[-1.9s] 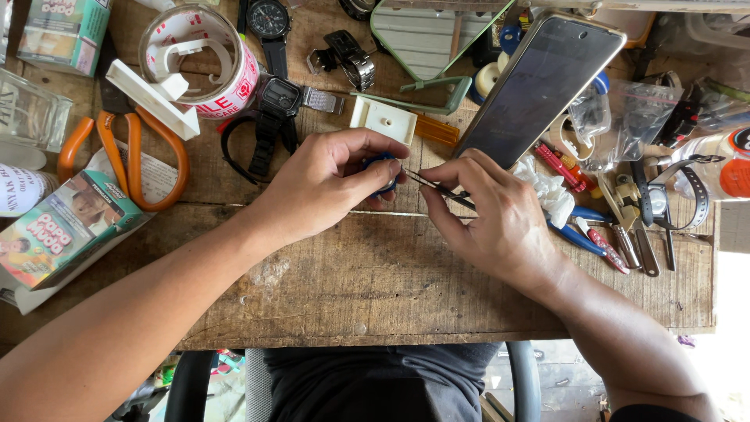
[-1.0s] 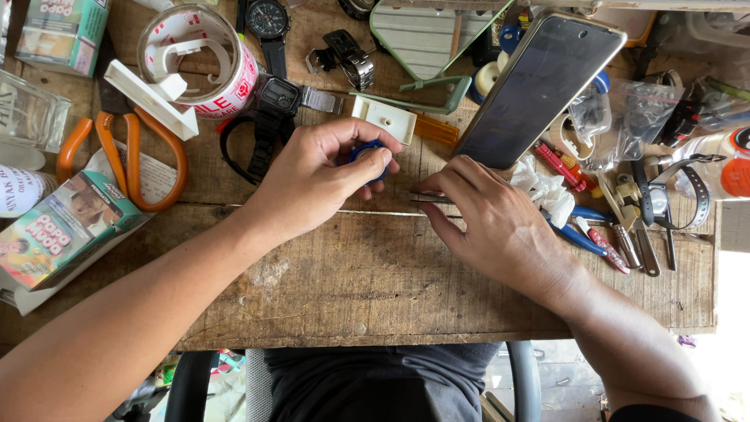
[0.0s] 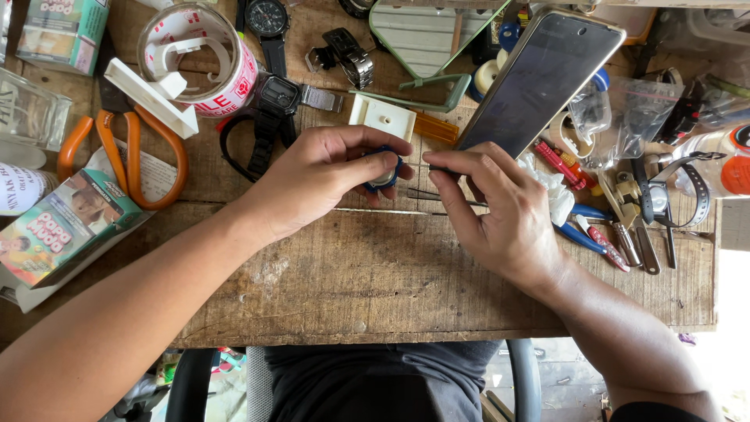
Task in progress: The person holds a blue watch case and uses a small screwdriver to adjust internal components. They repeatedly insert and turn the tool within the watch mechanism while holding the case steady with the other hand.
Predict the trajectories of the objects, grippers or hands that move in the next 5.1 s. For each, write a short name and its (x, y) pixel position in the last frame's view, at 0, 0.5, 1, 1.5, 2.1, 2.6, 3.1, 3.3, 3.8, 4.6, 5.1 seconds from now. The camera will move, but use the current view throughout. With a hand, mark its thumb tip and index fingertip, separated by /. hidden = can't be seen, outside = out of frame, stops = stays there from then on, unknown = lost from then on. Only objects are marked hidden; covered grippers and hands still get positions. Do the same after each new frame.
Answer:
blue watch case: (381, 169) (381, 171) (381, 172) (372, 163) (367, 157) (370, 158) (375, 157) (374, 158) (374, 161) (383, 174) (388, 177)
left hand: (394, 167)/(415, 154) (395, 165)/(416, 155) (397, 168)/(418, 158) (395, 168)/(413, 156) (393, 162)/(410, 153) (390, 157)/(407, 149) (392, 157)/(407, 143) (388, 157)/(408, 144) (395, 175)/(410, 153) (399, 180)/(423, 160) (395, 182)/(420, 158)
right hand: (437, 174)/(432, 157) (436, 176)/(428, 161) (432, 178)/(423, 161) (434, 175)/(426, 160) (436, 173)/(425, 159) (436, 173)/(425, 159) (436, 171)/(425, 157) (436, 171)/(426, 157) (438, 172)/(425, 156) (409, 187)/(405, 163) (411, 182)/(405, 167)

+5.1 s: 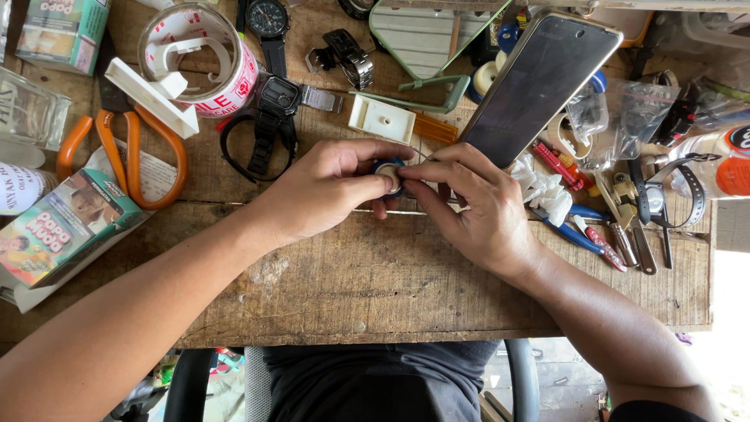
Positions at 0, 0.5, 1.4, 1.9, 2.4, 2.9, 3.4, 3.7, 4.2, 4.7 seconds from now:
small black screwdriver: (443, 173) (453, 185) (457, 164) (461, 165) (461, 168) (459, 171) (458, 168) (458, 168) (472, 179) (470, 183)
left hand: (395, 182)/(420, 159) (399, 189)/(422, 163) (404, 192)/(429, 153) (405, 192)/(426, 154) (404, 193)/(426, 155) (407, 193)/(430, 161) (411, 192)/(432, 167) stops
right hand: (411, 183)/(405, 168) (417, 180)/(415, 166) (428, 173)/(420, 167) (425, 175)/(420, 166) (421, 177)/(418, 169) (420, 181)/(423, 166) (423, 182)/(430, 172) (422, 181)/(430, 171) stops

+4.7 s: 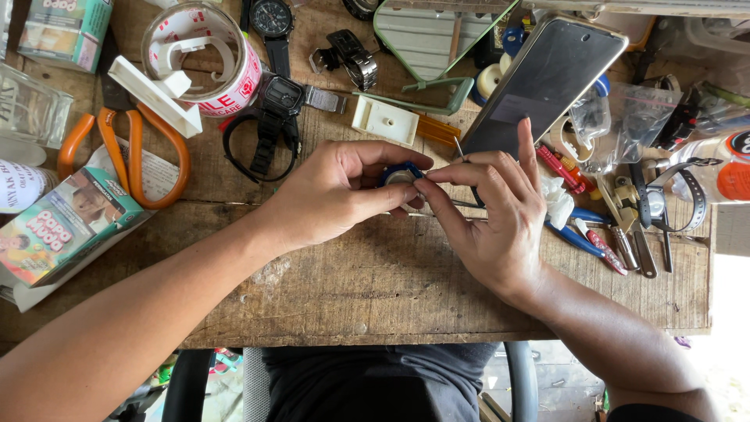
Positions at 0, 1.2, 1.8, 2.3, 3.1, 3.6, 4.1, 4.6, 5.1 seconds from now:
blue watch case: (401, 177) (400, 177) (384, 159) (391, 168) stops
small black screwdriver: (473, 184) (480, 177) (459, 195) (443, 166) (439, 170) (440, 170) (449, 181) (442, 173) (443, 181)
left hand: (414, 195)/(437, 170) (412, 191)/(435, 161) (402, 174)/(414, 148) (407, 180)/(421, 158) (405, 181)/(422, 155) (406, 181)/(422, 158) (407, 194)/(422, 154) (410, 196)/(423, 150) (408, 194)/(419, 147)
right hand: (422, 178)/(438, 173) (449, 169)/(448, 164) (442, 185)/(433, 154) (449, 169)/(457, 138) (447, 172)/(448, 148) (443, 174)/(445, 149) (431, 183)/(452, 175) (434, 182)/(441, 162) (430, 179)/(452, 181)

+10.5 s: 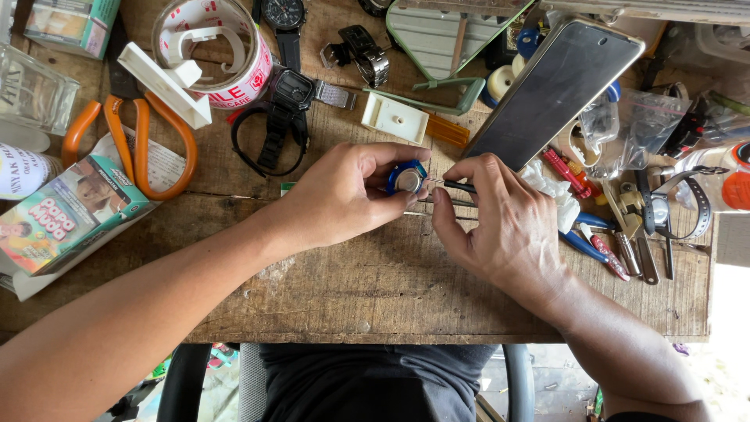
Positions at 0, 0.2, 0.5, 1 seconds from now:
right hand: (439, 192)/(456, 177) (446, 188)/(459, 177) (444, 180)/(464, 190) (444, 191)/(457, 177)

